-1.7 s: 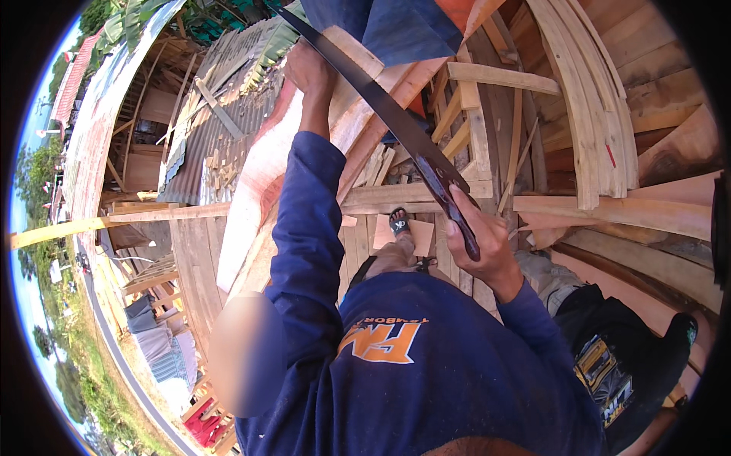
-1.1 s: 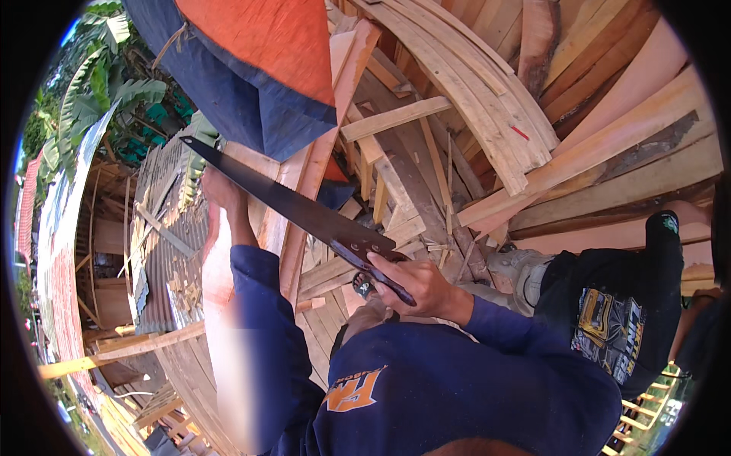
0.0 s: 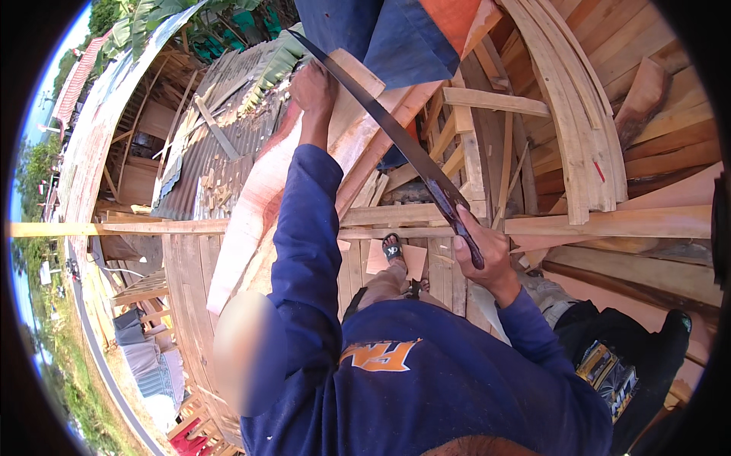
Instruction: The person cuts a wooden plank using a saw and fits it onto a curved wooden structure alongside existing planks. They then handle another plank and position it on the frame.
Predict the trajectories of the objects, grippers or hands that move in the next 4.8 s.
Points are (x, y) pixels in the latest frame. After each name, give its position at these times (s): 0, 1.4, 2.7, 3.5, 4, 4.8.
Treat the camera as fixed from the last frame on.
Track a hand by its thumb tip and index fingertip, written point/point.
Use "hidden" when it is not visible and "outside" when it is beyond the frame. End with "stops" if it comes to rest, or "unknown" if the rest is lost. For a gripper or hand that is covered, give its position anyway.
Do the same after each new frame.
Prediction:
hand saw with dark handle: (400, 137) (377, 97) (357, 99) (422, 153) (410, 135) (411, 132)
tapered pink plank with bark edge: (263, 188) (266, 180) (276, 185) (281, 192) (276, 186) (278, 180)
left hand: (323, 59)/(318, 70) (327, 67)/(321, 75) (345, 78)/(336, 79) (335, 69)/(332, 86) (339, 73)/(328, 85) (337, 76)/(325, 82)
right hand: (459, 238)/(463, 205) (417, 182)/(422, 148) (396, 177)/(403, 145) (464, 232)/(469, 200) (443, 213)/(450, 183) (438, 201)/(442, 172)

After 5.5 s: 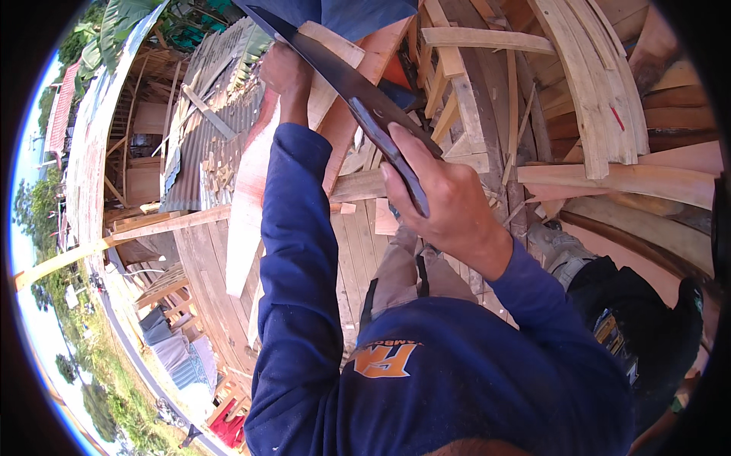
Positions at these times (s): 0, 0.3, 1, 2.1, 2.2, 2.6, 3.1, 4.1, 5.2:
hand saw with dark handle: (346, 82) (378, 102) (288, 37) (303, 43) (303, 57) (327, 55) (388, 114) (412, 139) (415, 114)
left hand: (291, 39)/(288, 52) (277, 36)/(281, 55) (280, 33)/(285, 52) (276, 35)/(282, 53) (277, 39)/(282, 57) (278, 37)/(281, 55) (278, 42)/(282, 58) (272, 46)/(276, 63) (289, 40)/(279, 53)
right hand: (396, 172)/(400, 128) (424, 183)/(427, 148) (335, 88)/(338, 63) (344, 96)/(348, 73) (359, 131)/(363, 100) (379, 140)/(379, 108) (430, 192)/(431, 156) (474, 248)/(480, 214) (477, 201)/(479, 173)

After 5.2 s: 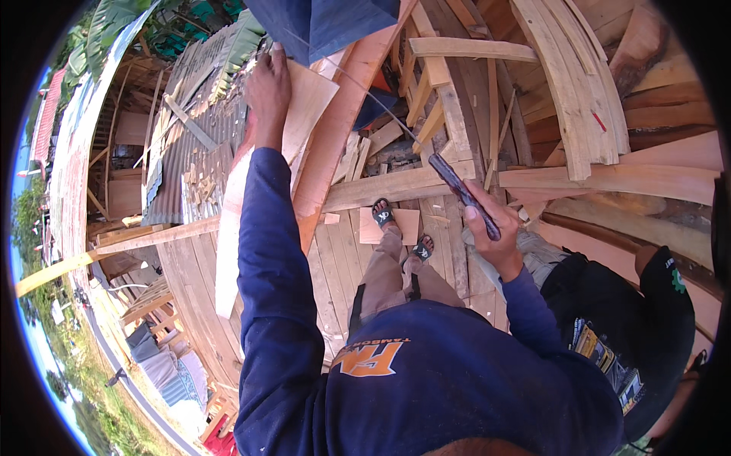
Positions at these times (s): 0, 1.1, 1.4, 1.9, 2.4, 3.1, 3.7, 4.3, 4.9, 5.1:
hand saw with dark handle: (400, 123) (573, 55) (568, 59) (573, 64) (581, 83) stops
tapered pink plank with bark edge: (239, 177) (253, 173) (244, 199) (239, 221) (254, 201) (206, 305) (247, 414) (245, 445) outside outside
left hand: (277, 50)/(266, 63) (241, 211)/(211, 210) (253, 297)/(242, 300) (244, 312)/(239, 309) (250, 197)/(236, 183) (212, 323)/(208, 330) (244, 439)/(243, 444) (258, 423)/(233, 424) (230, 406)/(228, 398) (238, 412)/(235, 402)
right hand: (468, 208)/(469, 181) (565, 89)/(572, 79) (555, 103)/(565, 84) (538, 91)/(554, 73) (407, 287)/(410, 271) (357, 312)/(357, 297) (257, 386)/(242, 371) outside/(230, 447) outside outside

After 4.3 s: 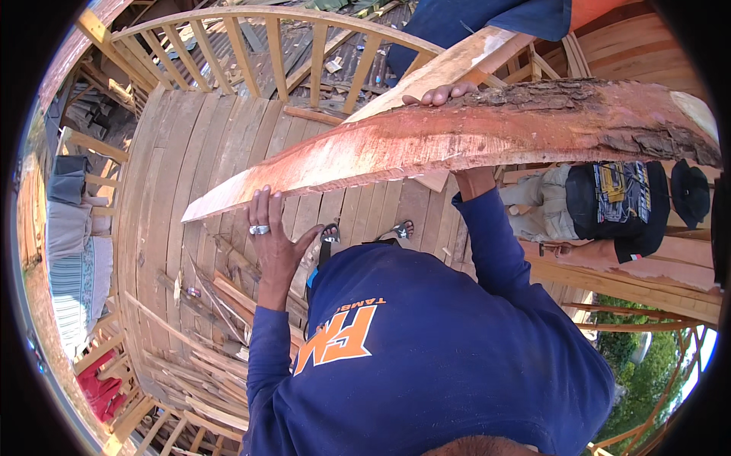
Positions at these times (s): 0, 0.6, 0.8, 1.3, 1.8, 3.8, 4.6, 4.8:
tapered pink plank with bark edge: (445, 135) (550, 78) (606, 87) (613, 105) (642, 168) (633, 282) (635, 248) (637, 229)
left hand: (319, 226)/(281, 193) (265, 185)/(260, 178) (304, 179)/(304, 165) (451, 196)/(443, 184) (579, 232)/(567, 221) (649, 272)/(645, 267) (652, 236)/(650, 229) (646, 221)/(644, 216)
right hand: (487, 114)/(457, 97) (593, 124)/(564, 89) (661, 153)/(638, 117) (679, 247)/(673, 212) (562, 301)/(555, 290) (565, 356)/(562, 352) (587, 319)/(584, 316) (587, 313)/(583, 310)

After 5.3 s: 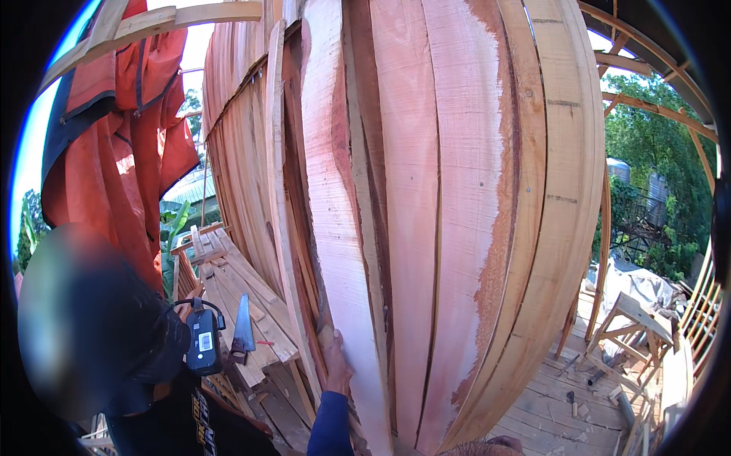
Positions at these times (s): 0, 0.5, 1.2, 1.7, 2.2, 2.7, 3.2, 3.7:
tapered pink plank with bark edge: (335, 205) (357, 226) (390, 363) (384, 358) (377, 347) (373, 288) (378, 211) (379, 204)
left hand: (336, 332)/(347, 328) (348, 319)/(361, 318) (364, 306)/(380, 305) (359, 293)/(371, 292) (350, 289)/(363, 289) (353, 294)/(358, 304) (373, 303)/(357, 297) (374, 305)/(359, 304)
right hand: (492, 443)/(488, 445) (491, 434)/(487, 435) outside outside outside outside outside outside

